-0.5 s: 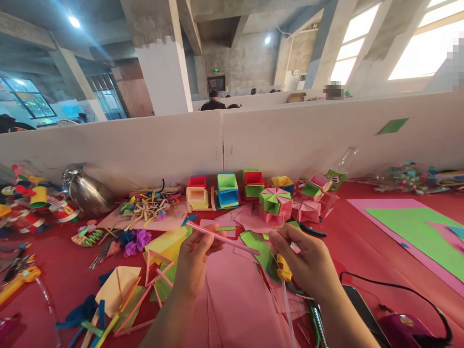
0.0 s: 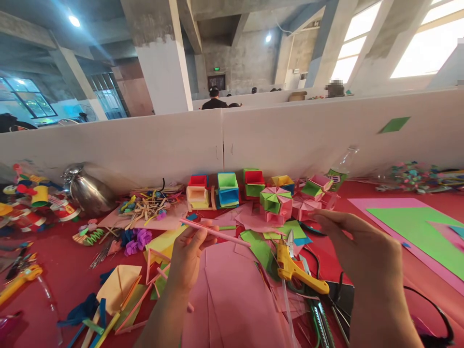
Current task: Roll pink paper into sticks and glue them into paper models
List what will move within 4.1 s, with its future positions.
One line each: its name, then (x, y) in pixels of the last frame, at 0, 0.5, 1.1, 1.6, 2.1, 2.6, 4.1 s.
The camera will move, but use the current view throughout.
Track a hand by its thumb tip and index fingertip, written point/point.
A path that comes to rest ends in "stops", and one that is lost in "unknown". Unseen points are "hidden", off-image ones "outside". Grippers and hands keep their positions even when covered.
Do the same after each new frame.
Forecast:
pink rolled paper stick: (215, 233) (222, 246) (217, 296) (219, 304) (224, 300) (222, 302) (202, 295)
left hand: (205, 228)/(209, 222) (214, 235)/(219, 230) (205, 283)/(210, 275) (213, 297)/(217, 289) (218, 293)/(222, 288) (211, 290)/(217, 287) (197, 278)/(205, 285)
right hand: (312, 212)/(311, 210) (350, 230)/(346, 242) (270, 288)/(280, 314) (241, 324)/(243, 331) (238, 313)/(236, 279) (244, 312)/(241, 277) (262, 290)/(267, 313)

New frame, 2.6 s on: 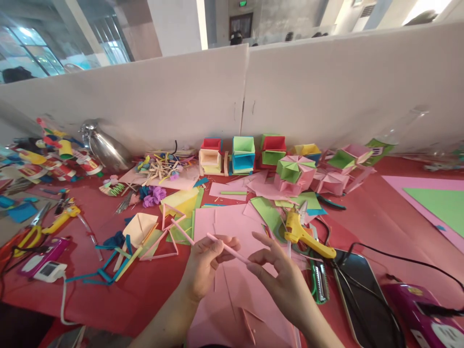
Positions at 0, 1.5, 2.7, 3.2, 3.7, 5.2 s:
pink rolled paper stick: (232, 251) (213, 244) (202, 244) (179, 248) (225, 249) (235, 229)
pink rolled paper stick: (184, 233) (184, 233) (184, 233) (192, 221) (220, 225) (254, 255)
pink paper triangle frame: (161, 246) (161, 246) (161, 246) (161, 246) (161, 246) (175, 240)
left hand: (223, 240)/(228, 239) (209, 230)/(216, 237) (203, 239)/(214, 248) (156, 235)/(190, 235) (207, 231)/(238, 246) (164, 241)/(162, 242)
right hand: (251, 262)/(252, 235) (272, 248)/(273, 266) (229, 244)/(226, 241) (201, 233)/(202, 231) (231, 234)/(229, 236) (236, 231)/(239, 236)

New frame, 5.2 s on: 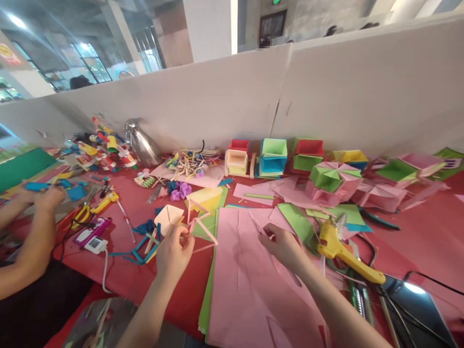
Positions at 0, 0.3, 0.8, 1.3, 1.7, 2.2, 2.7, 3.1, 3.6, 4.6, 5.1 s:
pink rolled paper stick: (262, 235) (276, 243) (281, 259) (269, 259) (271, 256) (274, 263) (276, 271) (271, 251) (274, 250) (278, 248) (278, 248)
pink paper triangle frame: (202, 236) (242, 234) (259, 256) (257, 259) (230, 226) (190, 230) (214, 234) (234, 238) (251, 252) (241, 228) (240, 225)
pink paper triangle frame: (196, 211) (196, 211) (196, 211) (196, 211) (196, 211) (196, 211) (247, 245) (272, 291) stops
yellow hot glue gun: (343, 252) (343, 252) (343, 252) (343, 252) (343, 252) (343, 252) (343, 252) (343, 252) (343, 252) (343, 252) (338, 242)
left hand: (192, 235)/(190, 237) (234, 237)/(231, 236) (252, 247)/(258, 233) (248, 275)/(262, 247) (223, 219)/(231, 219) (187, 231)/(198, 239) unknown
right hand: (263, 237)/(267, 242) (272, 234)/(268, 232) (263, 248)/(268, 252) (266, 249)/(267, 252) (269, 252)/(267, 246) (202, 210)/(204, 205) (256, 239)/(254, 240) (280, 261)/(270, 246) (270, 267)/(259, 235) (308, 277)/(283, 252) (345, 256)/(342, 235)

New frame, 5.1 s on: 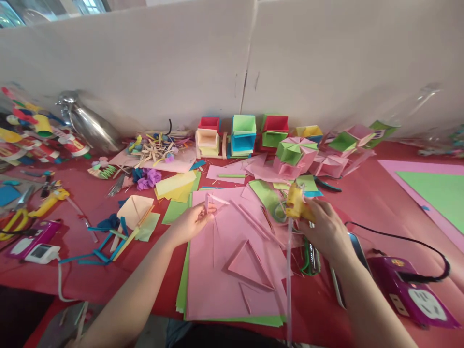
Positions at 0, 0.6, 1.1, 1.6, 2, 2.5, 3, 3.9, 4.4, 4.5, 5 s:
pink rolled paper stick: (249, 220) (249, 220) hidden hidden hidden hidden hidden (243, 213) (236, 218) (236, 218) (232, 217)
pink paper triangle frame: (213, 204) (216, 199) (219, 202) (219, 203) (220, 204) (220, 203) (219, 202) (216, 203) (217, 211) (218, 212) (215, 219)
yellow hot glue gun: (299, 206) (271, 227) (246, 226) (243, 229) (243, 229) (243, 229) (247, 228) (311, 231) stops
left hand: (215, 215)/(218, 211) (220, 210)/(224, 206) (221, 214)/(224, 209) (221, 216)/(224, 211) (222, 217)/(225, 211) (222, 217)/(224, 212) (220, 215)/(223, 209) (218, 214)/(217, 216) (222, 222)/(219, 215) (222, 222)/(218, 221) (225, 228)/(216, 210)
right hand: (304, 217)/(302, 200) (267, 236)/(269, 237) (246, 232)/(248, 233) (244, 233)/(248, 235) (245, 232)/(249, 235) (245, 232)/(250, 237) (248, 232)/(252, 234) (256, 221)/(256, 221) (249, 224)/(246, 223) (246, 222)/(241, 220) (243, 219)/(238, 219)

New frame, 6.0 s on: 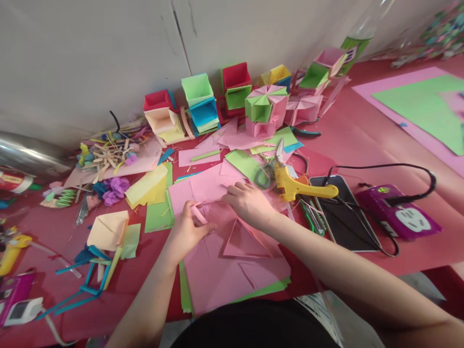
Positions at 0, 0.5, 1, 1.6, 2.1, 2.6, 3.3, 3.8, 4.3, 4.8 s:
pink rolled paper stick: (218, 201) (220, 198) (218, 196) (216, 196) (210, 194) hidden hidden hidden hidden hidden
pink paper triangle frame: (199, 215) (200, 211) (199, 209) (201, 209) (201, 204) (205, 205) (211, 199) (212, 200) (211, 200) (208, 200)
left hand: (216, 223)/(203, 209) (202, 227)/(203, 197) (202, 202)/(207, 192) (202, 198)/(206, 193) (196, 198)/(199, 186) (201, 200)/(203, 188) (200, 196)/(203, 186) (200, 198)/(202, 184) (199, 197)/(197, 179) (197, 197)/(187, 175)
right hand: (230, 201)/(228, 203) (232, 198)/(229, 202) (232, 195)/(230, 200) (218, 198)/(219, 199) (209, 196)/(209, 195) (212, 194)/(209, 197) (213, 193)/(206, 192) stops

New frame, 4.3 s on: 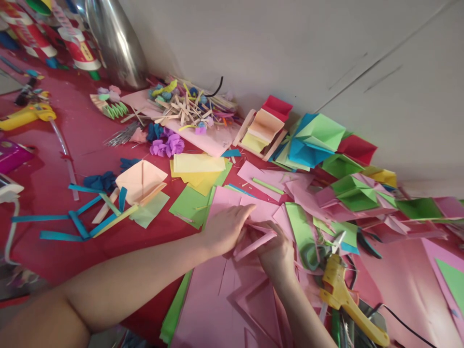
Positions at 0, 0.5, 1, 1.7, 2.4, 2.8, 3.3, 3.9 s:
pink rolled paper stick: hidden hidden (250, 231) (256, 258) (263, 290) (200, 250) (213, 253) (212, 265)
pink paper triangle frame: (254, 239) (254, 239) (276, 265) (266, 335) (245, 309) (181, 274) (177, 264) (173, 269)
left hand: (243, 225)/(256, 208) (244, 225)/(256, 200) (250, 211)/(256, 218) (256, 286)/(251, 268) (232, 267)/(234, 266) (165, 265)/(179, 240) (154, 277)/(156, 245) (157, 269)/(151, 243)
right hand: (259, 234)/(250, 228) (257, 234)/(249, 228) (265, 238)/(258, 232) (259, 278)/(250, 273) (249, 278)/(241, 283) (201, 247)/(196, 248) (209, 248)/(195, 238) (216, 239)/(208, 231)

